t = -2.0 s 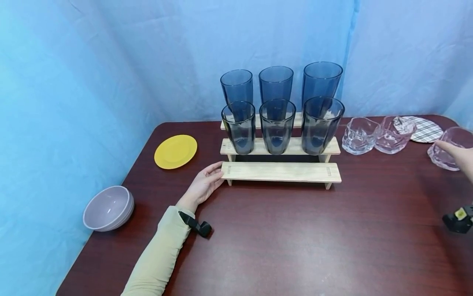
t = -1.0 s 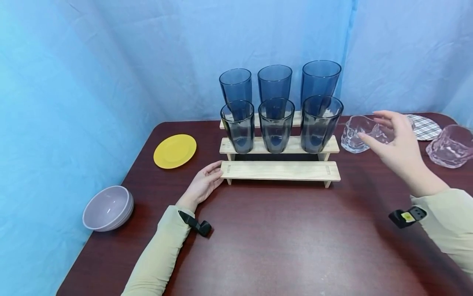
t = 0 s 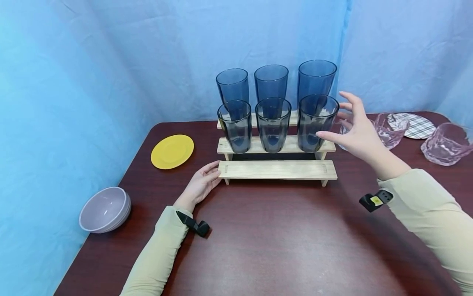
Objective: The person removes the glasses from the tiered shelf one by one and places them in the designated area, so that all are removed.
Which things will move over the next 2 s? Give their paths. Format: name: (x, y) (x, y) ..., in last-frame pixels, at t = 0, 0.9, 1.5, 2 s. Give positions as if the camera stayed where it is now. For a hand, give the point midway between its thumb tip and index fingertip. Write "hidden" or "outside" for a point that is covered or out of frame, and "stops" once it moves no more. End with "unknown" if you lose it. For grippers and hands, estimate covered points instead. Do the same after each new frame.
right hand: (332, 112) (322, 114) (321, 115) unknown

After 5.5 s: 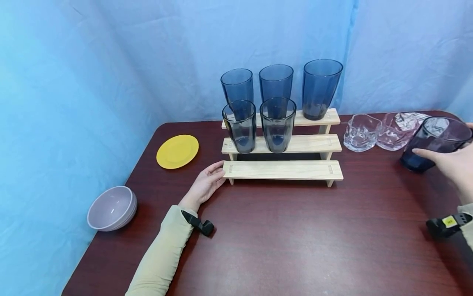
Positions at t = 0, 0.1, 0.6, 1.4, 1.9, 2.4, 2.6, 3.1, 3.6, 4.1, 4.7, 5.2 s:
right hand: (442, 133) (443, 132) (446, 130) (444, 126) (444, 131) (450, 117) (435, 114) (383, 118) (336, 122) (312, 117) (292, 118) (288, 119)

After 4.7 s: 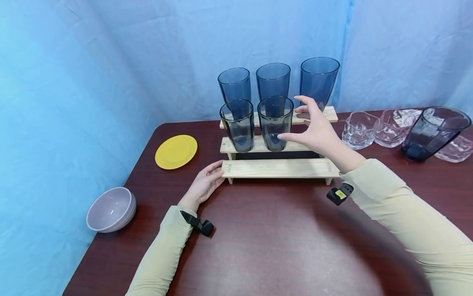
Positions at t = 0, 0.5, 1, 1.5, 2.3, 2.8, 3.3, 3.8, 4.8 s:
smoky gray tall glass: (276, 124) (276, 124) (275, 125) (275, 125) (275, 125) (277, 126) (287, 126) (303, 128) hidden
right hand: (290, 117) (285, 117) (283, 117) (283, 117) (282, 117) (284, 118) (294, 117) (309, 119) unknown

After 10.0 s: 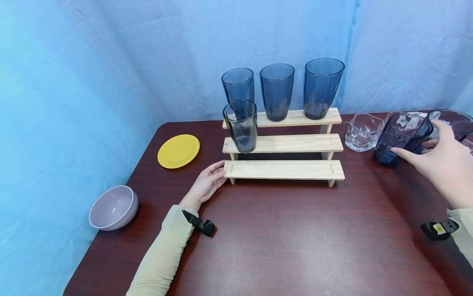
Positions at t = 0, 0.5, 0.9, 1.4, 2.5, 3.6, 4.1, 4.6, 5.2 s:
right hand: (417, 135) (407, 137) (383, 138) (351, 135) (292, 132) (252, 118) (249, 119) (248, 120) (251, 123)

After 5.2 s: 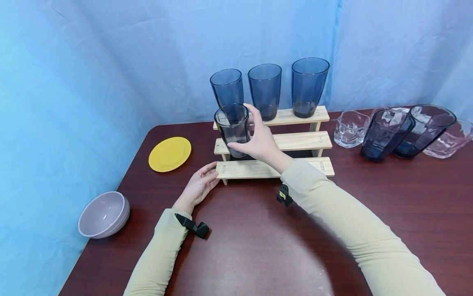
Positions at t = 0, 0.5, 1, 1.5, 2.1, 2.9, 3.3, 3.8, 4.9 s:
smoky gray tall glass: (234, 131) (239, 135) (248, 139) (270, 145) (299, 156) (340, 152) (353, 148) (353, 151) (354, 147)
right hand: (241, 124) (246, 130) (256, 134) (276, 139) (306, 150) (347, 145) (359, 139) stops

